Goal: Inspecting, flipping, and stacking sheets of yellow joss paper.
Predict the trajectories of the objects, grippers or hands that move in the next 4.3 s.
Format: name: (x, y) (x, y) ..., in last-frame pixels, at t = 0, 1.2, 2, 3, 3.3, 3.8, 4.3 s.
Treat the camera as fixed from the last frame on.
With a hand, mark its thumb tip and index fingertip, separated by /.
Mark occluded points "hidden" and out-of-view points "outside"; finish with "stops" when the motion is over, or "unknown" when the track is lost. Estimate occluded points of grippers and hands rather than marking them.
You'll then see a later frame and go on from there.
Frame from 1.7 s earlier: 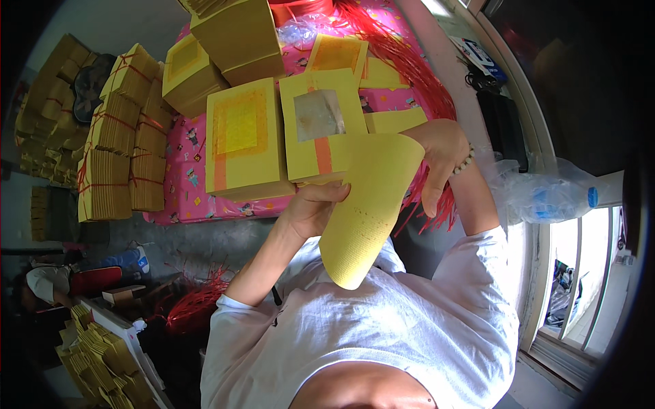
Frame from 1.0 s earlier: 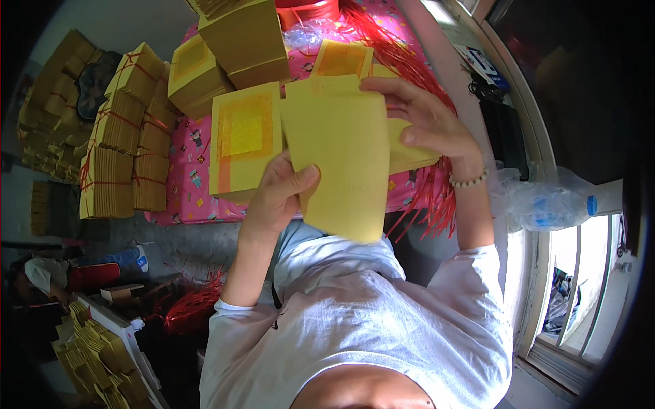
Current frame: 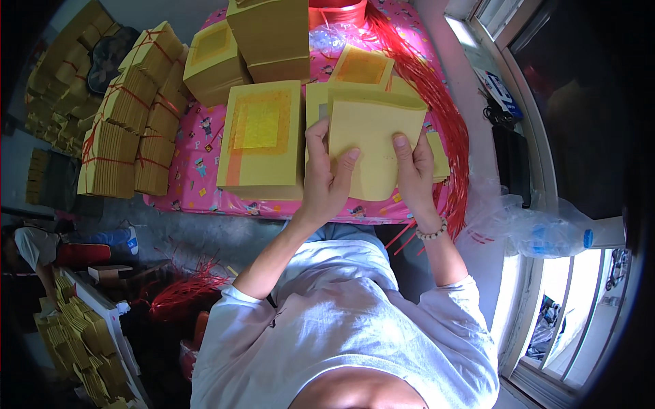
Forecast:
yellow joss paper sheets with silver foil: (372, 143) (377, 119) (380, 127) (381, 134) (379, 134) (376, 140) (378, 146)
left hand: (358, 143)/(347, 123) (365, 109)/(365, 98) (370, 103)/(371, 83) (370, 104)/(373, 92) (366, 109)/(367, 105) (371, 127)/(361, 100) (368, 132)/(366, 114)
right hand: (397, 136)/(394, 116) (396, 106)/(386, 99) (397, 117)/(395, 100) (390, 124)/(387, 112) (388, 121)/(382, 114) (387, 131)/(381, 122) (394, 137)/(384, 129)

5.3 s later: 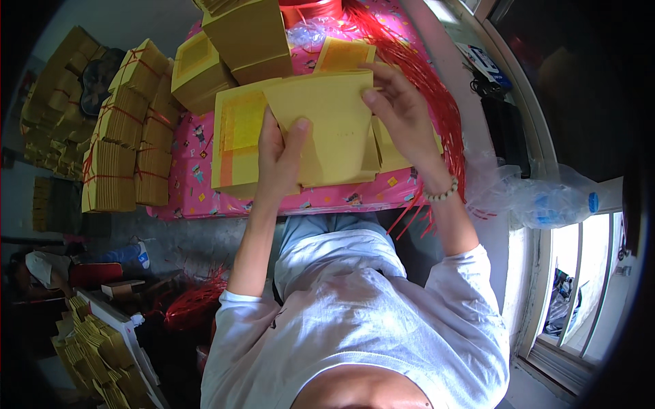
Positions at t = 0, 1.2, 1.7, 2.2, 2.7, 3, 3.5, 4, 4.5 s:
yellow joss paper sheets with silver foil: (324, 127) (239, 140) (234, 129) (298, 125) (338, 117) (344, 120) (345, 121) (362, 139) (376, 154)
left hand: (305, 119)/(301, 100) (222, 145)/(213, 131) (215, 136)/(205, 120) (274, 114)/(275, 98) (322, 101)/(327, 98) (328, 106)/(332, 97) (332, 110)/(331, 93) (348, 130)/(344, 108) (361, 144)/(358, 125)
right hand: (365, 91)/(361, 70) (261, 120)/(238, 84) (271, 112)/(266, 73) (322, 112)/(317, 118) (365, 112)/(358, 124) (373, 127)/(366, 140) (382, 150)/(371, 149) (406, 126)/(396, 123) (413, 135)/(404, 134)

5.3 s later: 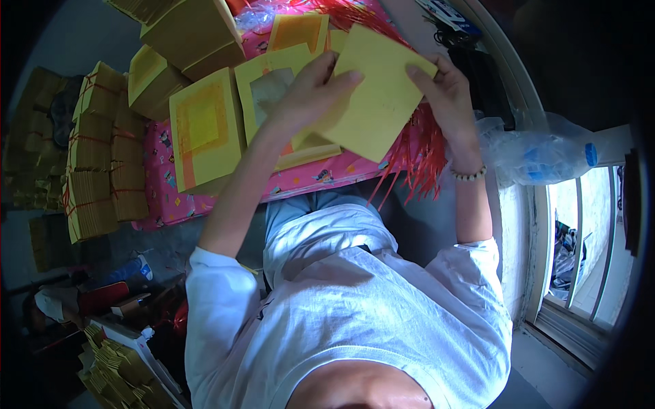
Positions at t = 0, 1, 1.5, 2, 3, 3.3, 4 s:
yellow joss paper sheets with silver foil: (377, 92) (372, 107) (372, 109) (372, 106) (349, 104) stops
left hand: (358, 72)/(354, 60) (351, 103)/(350, 88) (349, 101)/(350, 91) (353, 106)/(349, 89) (356, 89)/(362, 70) (313, 116)/(316, 98) (285, 159)/(290, 139)
right hand: (406, 74)/(405, 64) (399, 104)/(402, 104) (397, 107)/(403, 105) (399, 108)/(407, 102) (403, 107)/(412, 93) (357, 124)/(355, 101) (335, 135)/(334, 128)

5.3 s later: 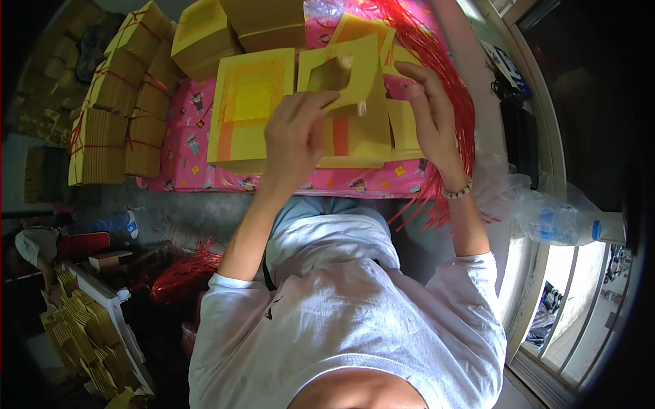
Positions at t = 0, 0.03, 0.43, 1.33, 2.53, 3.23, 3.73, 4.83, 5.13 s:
yellow joss paper sheets with silver foil: (342, 80) (342, 77) (295, 75) (332, 96) (367, 128) (348, 117) (258, 90) (319, 82) (336, 82)
left hand: (322, 118)/(335, 100) (313, 115)/(325, 94) (246, 105)/(241, 90) (284, 89)/(293, 61) (335, 109)/(355, 93) (322, 107)/(331, 76) (231, 98)/(211, 89) (296, 69)/(300, 57) (316, 70)/(319, 59)
right hand: (403, 89)/(398, 70) (407, 83)/(400, 64) (365, 32)/(354, 29) (381, 45)/(362, 45) (414, 99)/(382, 72) (357, 93)/(342, 65) (268, 108)/(268, 68) (326, 71)/(321, 63) (345, 72)/(340, 63)

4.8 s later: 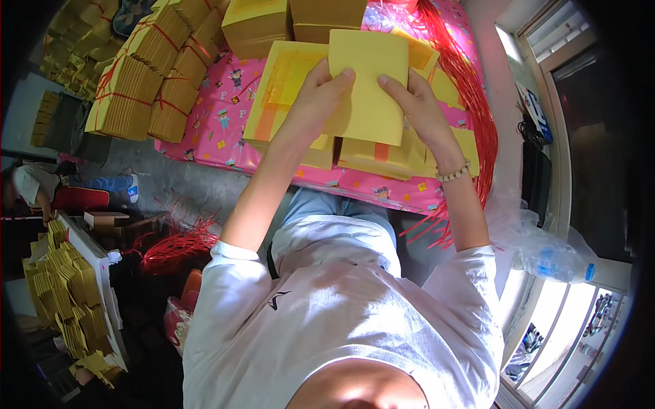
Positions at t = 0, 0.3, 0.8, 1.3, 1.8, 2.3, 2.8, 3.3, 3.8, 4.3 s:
yellow joss paper sheets with silver foil: (366, 87) (384, 91) (409, 105) (414, 115) (410, 110) (423, 128) (428, 137) (431, 135) (434, 130) (447, 141)
left hand: (354, 69)/(357, 59) (371, 74)/(374, 65) (389, 98)/(389, 78) (391, 103)/(393, 87) (394, 90)/(397, 78) (404, 111)/(406, 94) (406, 115)/(411, 98) (412, 114)/(414, 99) (416, 112)/(416, 90) (430, 117)/(430, 101)
right hand: (382, 78)/(375, 70) (398, 83)/(392, 73) (416, 117)/(423, 88) (419, 124)/(424, 98) (425, 103)/(416, 92) (451, 109)/(436, 105) (444, 140)/(431, 142) (442, 145)/(430, 144) (439, 159)/(428, 156) (458, 157)/(451, 151)

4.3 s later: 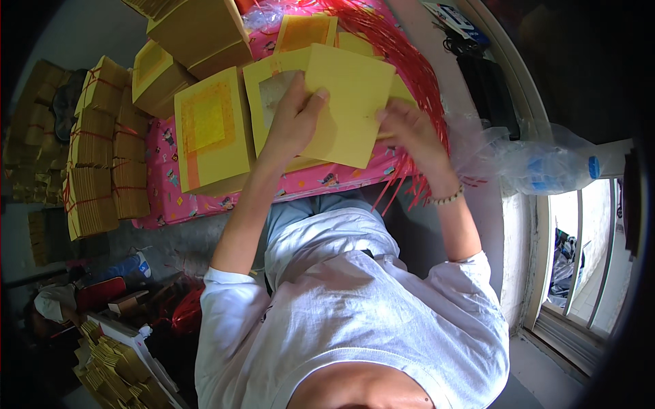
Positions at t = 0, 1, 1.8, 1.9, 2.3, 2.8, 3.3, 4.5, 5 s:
yellow joss paper sheets with silver foil: (346, 105) (378, 111) (379, 115) (380, 114) (372, 100) stops
yellow joss paper sheets with silver foil: (276, 100) (276, 100) (276, 100) (276, 100) (276, 100) (289, 107) (286, 105) (284, 105) (274, 106)
left hand: (324, 89)/(321, 74) (373, 99)/(368, 85) (372, 104)/(367, 87) (372, 103)/(366, 84) (349, 96)/(349, 82) (292, 165)/(295, 142) (288, 161)/(292, 142) (294, 161)/(293, 141) (311, 153)/(295, 128)
right hand: (378, 111)/(371, 109) (406, 110)/(407, 109) (406, 116)/(419, 108) (405, 116)/(417, 109) (390, 105)/(394, 91) (342, 149)/(336, 134) (339, 133)/(341, 127) (337, 126)/(341, 119) (317, 103)/(319, 99)

